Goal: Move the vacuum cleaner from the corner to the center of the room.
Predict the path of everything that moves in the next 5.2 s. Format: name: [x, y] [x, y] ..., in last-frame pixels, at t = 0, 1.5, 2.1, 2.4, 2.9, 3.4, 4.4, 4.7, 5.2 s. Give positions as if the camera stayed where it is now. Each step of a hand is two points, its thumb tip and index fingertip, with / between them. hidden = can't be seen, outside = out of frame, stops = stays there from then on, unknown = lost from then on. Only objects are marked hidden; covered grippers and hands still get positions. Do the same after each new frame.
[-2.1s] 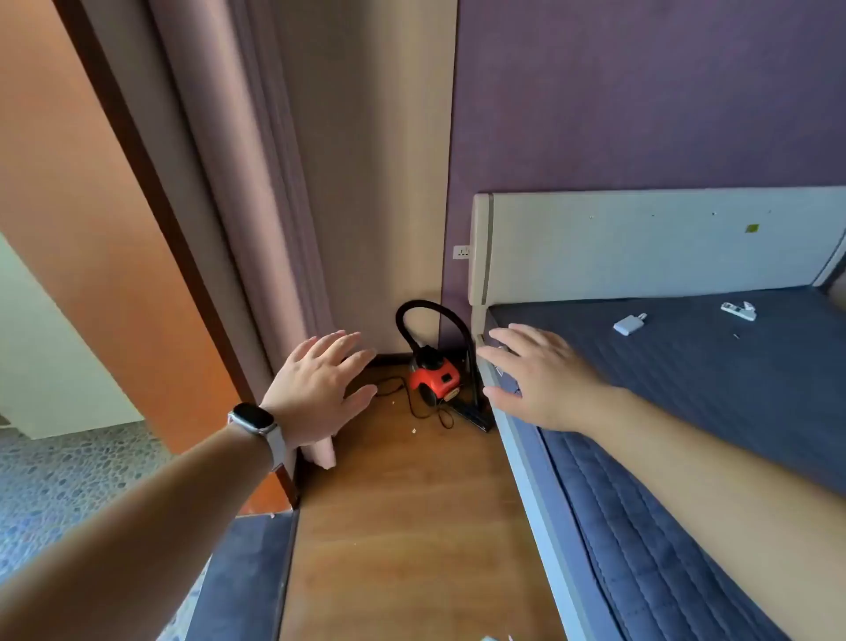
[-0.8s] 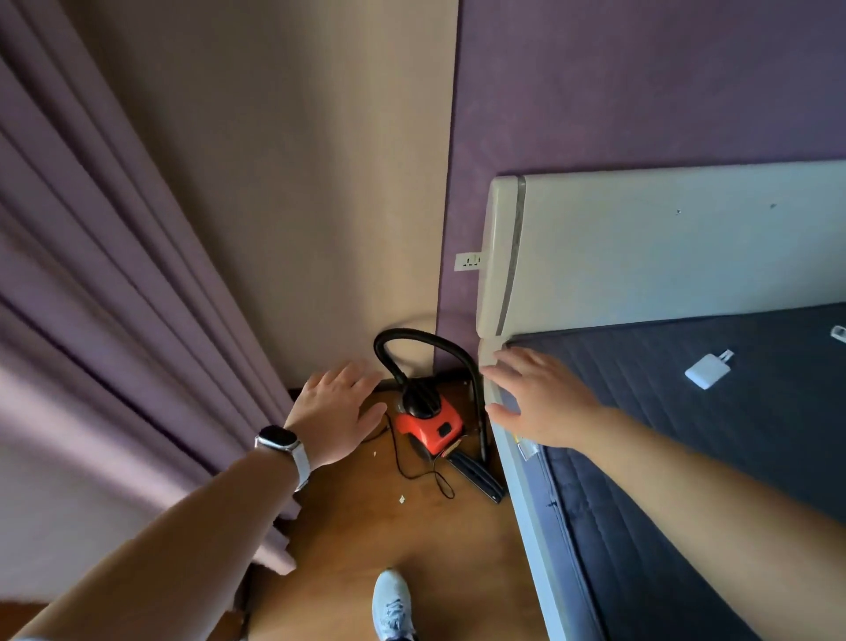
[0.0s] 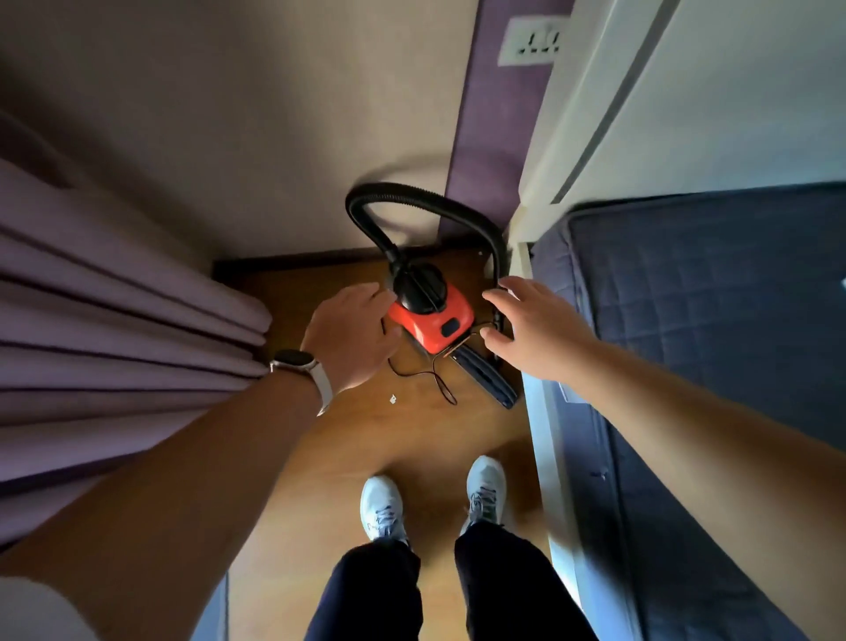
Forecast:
red and black vacuum cleaner: [430, 308] [430, 308] [438, 312] [440, 311] [414, 320] [402, 326] [414, 360] [474, 395] [537, 415]
black vacuum hose with floor nozzle: [463, 214] [463, 214] [463, 214] [460, 206] [440, 226] [445, 217] outside hidden hidden
black power plug and cord: [410, 373] [388, 315] [393, 318] [396, 319] [368, 316] [358, 320] [407, 453] outside hidden
left hand: [394, 326]/[388, 295] [392, 313]/[389, 316] [439, 283]/[419, 283] [437, 284]/[417, 280] [407, 295]/[379, 278] [393, 295]/[390, 292] [423, 289]/[400, 268] [509, 223]/[459, 187] unknown
right hand: [485, 326]/[489, 288] [431, 305]/[428, 293] [457, 284]/[464, 265] [473, 243]/[506, 211] [454, 287]/[464, 274] [457, 313]/[461, 307] [537, 301]/[550, 294] outside unknown

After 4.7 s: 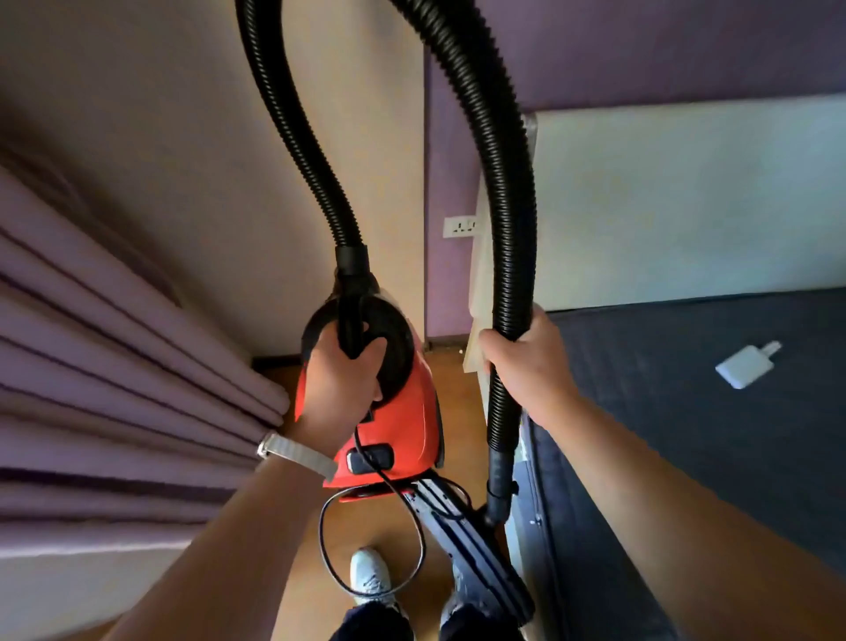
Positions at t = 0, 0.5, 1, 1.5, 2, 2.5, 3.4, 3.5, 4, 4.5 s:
red and black vacuum cleaner: [386, 403] [384, 400] [416, 489] outside hidden hidden hidden hidden hidden hidden
black vacuum hose with floor nozzle: [502, 145] [588, 83] outside hidden hidden hidden hidden hidden hidden hidden
black power plug and cord: [368, 459] [338, 444] [387, 320] outside hidden hidden hidden hidden hidden hidden
left hand: [372, 334]/[362, 324] [369, 320]/[366, 311] [447, 425]/[449, 418] outside unknown
right hand: [484, 341]/[494, 329] [538, 358]/[562, 348] [631, 635]/outside unknown

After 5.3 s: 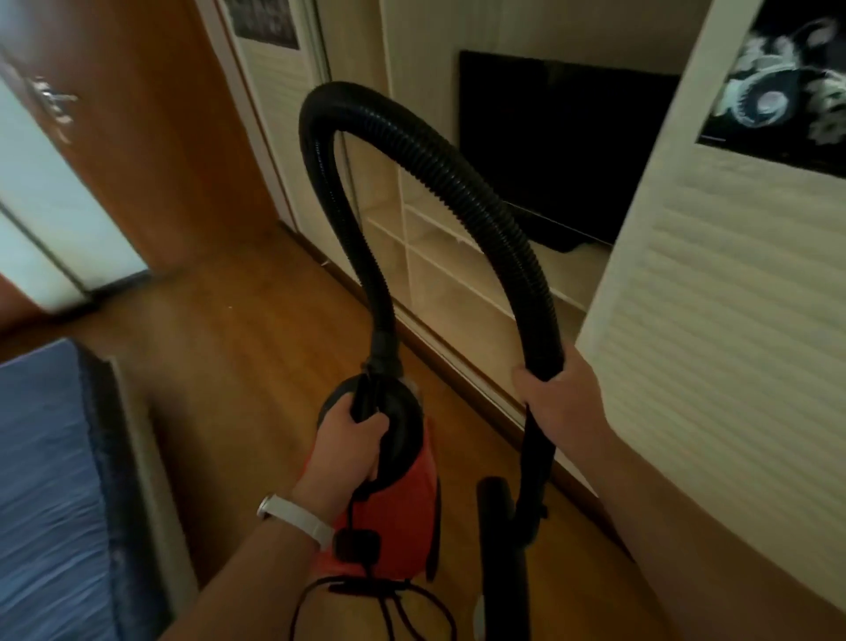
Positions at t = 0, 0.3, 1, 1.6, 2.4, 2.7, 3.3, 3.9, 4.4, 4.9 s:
red and black vacuum cleaner: [386, 489] [362, 401] [210, 313] [158, 275] [111, 208] [64, 201] outside outside outside outside
black vacuum hose with floor nozzle: [489, 225] [392, 165] [204, 132] [138, 133] [74, 104] [23, 96] outside outside outside outside
black power plug and cord: [360, 555] [331, 441] [194, 339] [145, 292] [105, 221] [58, 214] outside outside outside outside
left hand: [381, 416]/[385, 419] [335, 344]/[339, 332] [202, 277]/[205, 273] [145, 254]/[143, 249] [93, 188]/[94, 191] [50, 181]/[51, 185] outside outside outside outside
right hand: [510, 370]/[528, 362] [432, 286]/[444, 276] [253, 226]/[257, 225] [183, 197]/[188, 196] [128, 160]/[134, 160] [80, 151]/[83, 147] [3, 157]/[2, 152] outside outside outside

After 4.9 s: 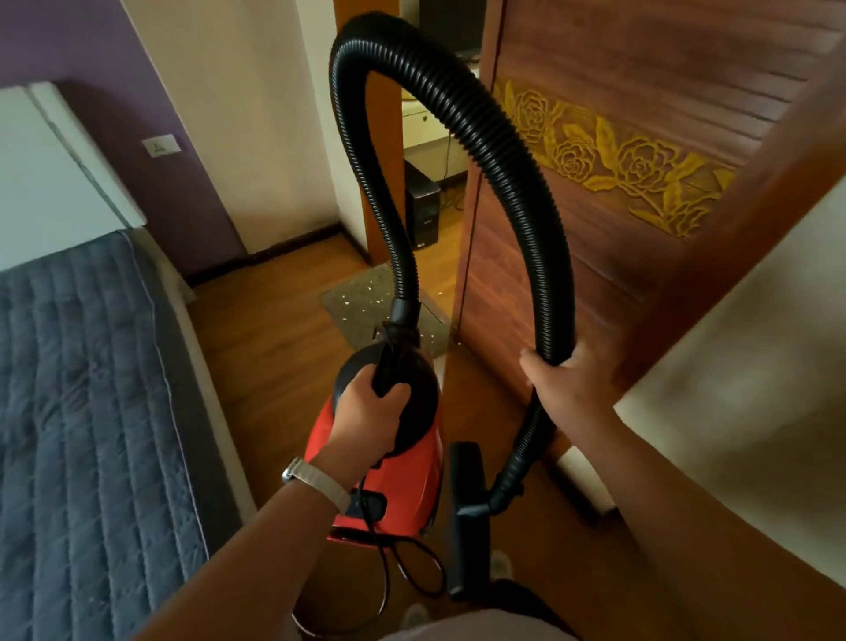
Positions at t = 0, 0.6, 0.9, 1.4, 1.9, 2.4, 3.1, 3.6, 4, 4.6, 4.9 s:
red and black vacuum cleaner: [394, 456] [371, 319] [343, 278] [261, 237] [216, 204] [203, 163] [212, 172] [244, 223] [269, 253] [281, 266] [281, 264]
black vacuum hose with floor nozzle: [516, 178] [403, 84] [347, 58] [244, 40] [207, 34] [205, 24] [227, 55] [277, 131] [303, 180] [303, 195] [302, 196]
black power plug and cord: [365, 509] [365, 332] [340, 288] [246, 236] [198, 196] [181, 143] [183, 147] [222, 207] [272, 224] [282, 232] [283, 229]
left hand: [400, 387]/[392, 392] [363, 252]/[360, 255] [326, 213]/[325, 217] [239, 178]/[239, 181] [194, 148]/[195, 152] [190, 116]/[189, 115] [208, 132]/[208, 132] [246, 195]/[245, 196] [270, 232]/[268, 233] [279, 244]/[278, 246] [281, 239]/[283, 240]
right hand: [519, 352]/[536, 352] [437, 201]/[445, 193] [397, 173]/[402, 164] [299, 137]/[303, 131] [256, 120]/[263, 116] [244, 99]/[246, 92] [245, 111]/[248, 106] [281, 182]/[286, 181] [304, 215]/[306, 214] [311, 232]/[315, 234] [310, 229]/[313, 229]

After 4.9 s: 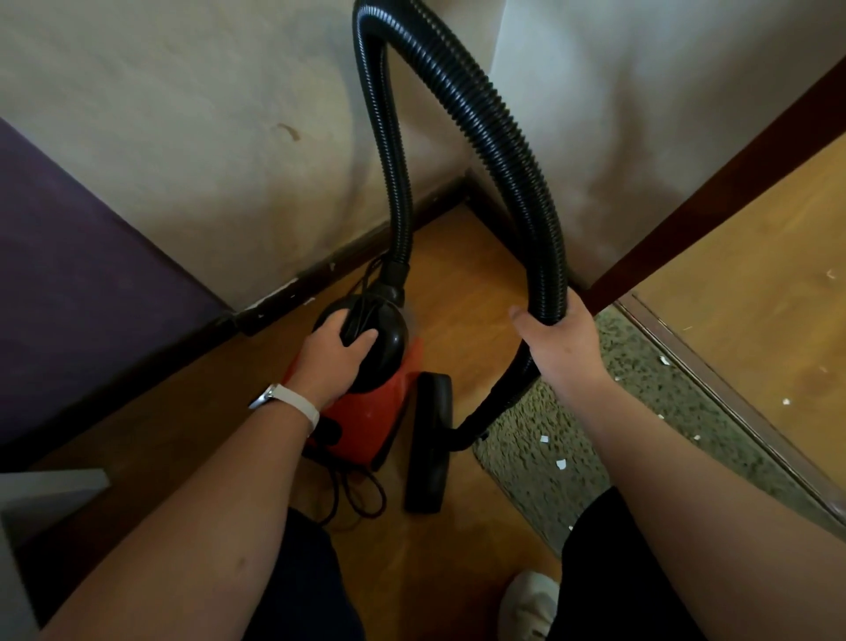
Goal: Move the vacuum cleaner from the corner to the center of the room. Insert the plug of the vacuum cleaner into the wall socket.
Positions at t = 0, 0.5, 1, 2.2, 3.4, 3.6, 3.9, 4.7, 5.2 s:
red and black vacuum cleaner: [364, 383] [342, 386] stops
black vacuum hose with floor nozzle: [505, 152] [462, 162] [443, 161] stops
black power plug and cord: [368, 275] [360, 274] [334, 280] [240, 273] [94, 264] [136, 327] [94, 294] outside outside
left hand: [370, 326]/[369, 316] [340, 359]/[329, 351] [317, 364]/[321, 385] [230, 368]/[262, 413] [60, 208]/[88, 243] [125, 282]/[139, 287] [123, 269]/[102, 291] outside outside
right hand: [512, 305]/[535, 306] [489, 295]/[530, 258] [330, 369]/[332, 323] [270, 303]/[276, 294] [241, 338]/[284, 377] [224, 377]/[268, 408] [113, 363]/[115, 388] [69, 353]/[142, 365] outside

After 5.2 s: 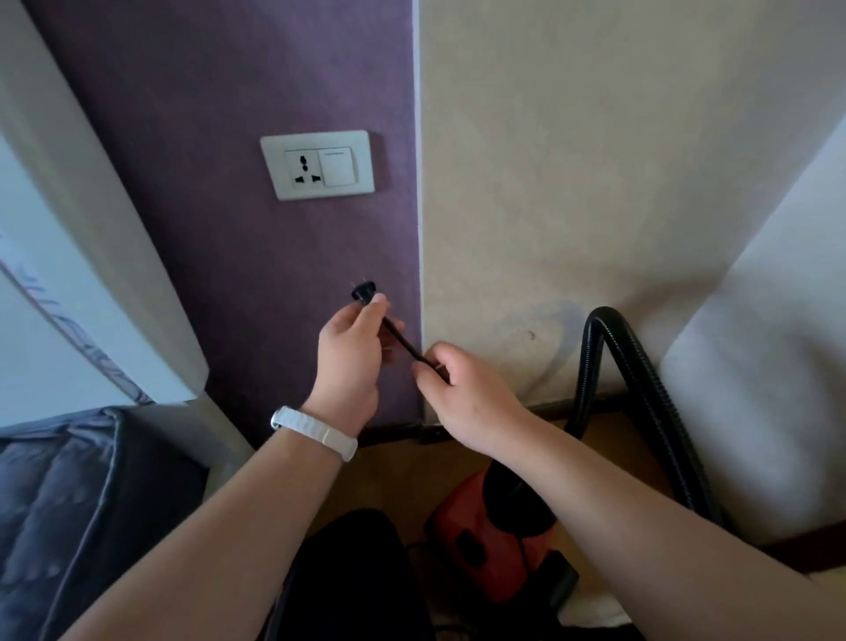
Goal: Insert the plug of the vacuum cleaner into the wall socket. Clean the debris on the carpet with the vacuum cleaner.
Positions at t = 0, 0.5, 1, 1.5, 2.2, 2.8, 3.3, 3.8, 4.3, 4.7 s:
black vacuum hose with floor nozzle: [650, 394] [650, 394] [650, 394] [650, 394] [650, 394] [650, 394] [650, 394] [680, 446] [732, 413] [725, 444]
black power plug and cord: [365, 293] [309, 202] [313, 187] [314, 181] [309, 183] [316, 186] [316, 186] [316, 186] hidden hidden
left hand: [378, 298]/[392, 308] [312, 203]/[325, 216] [315, 189]/[330, 204] [316, 190]/[324, 186] [342, 246]/[313, 219] [512, 398]/[510, 365] [545, 512]/[547, 484] [540, 535]/[543, 508] [787, 550]/[835, 568] outside/[820, 610]
right hand: [412, 360]/[428, 383] [367, 288]/[387, 313] [367, 271]/[385, 296] [363, 241]/[381, 269] [380, 300]/[378, 298] [537, 428]/[539, 392] [602, 615]/[607, 602] outside outside outside

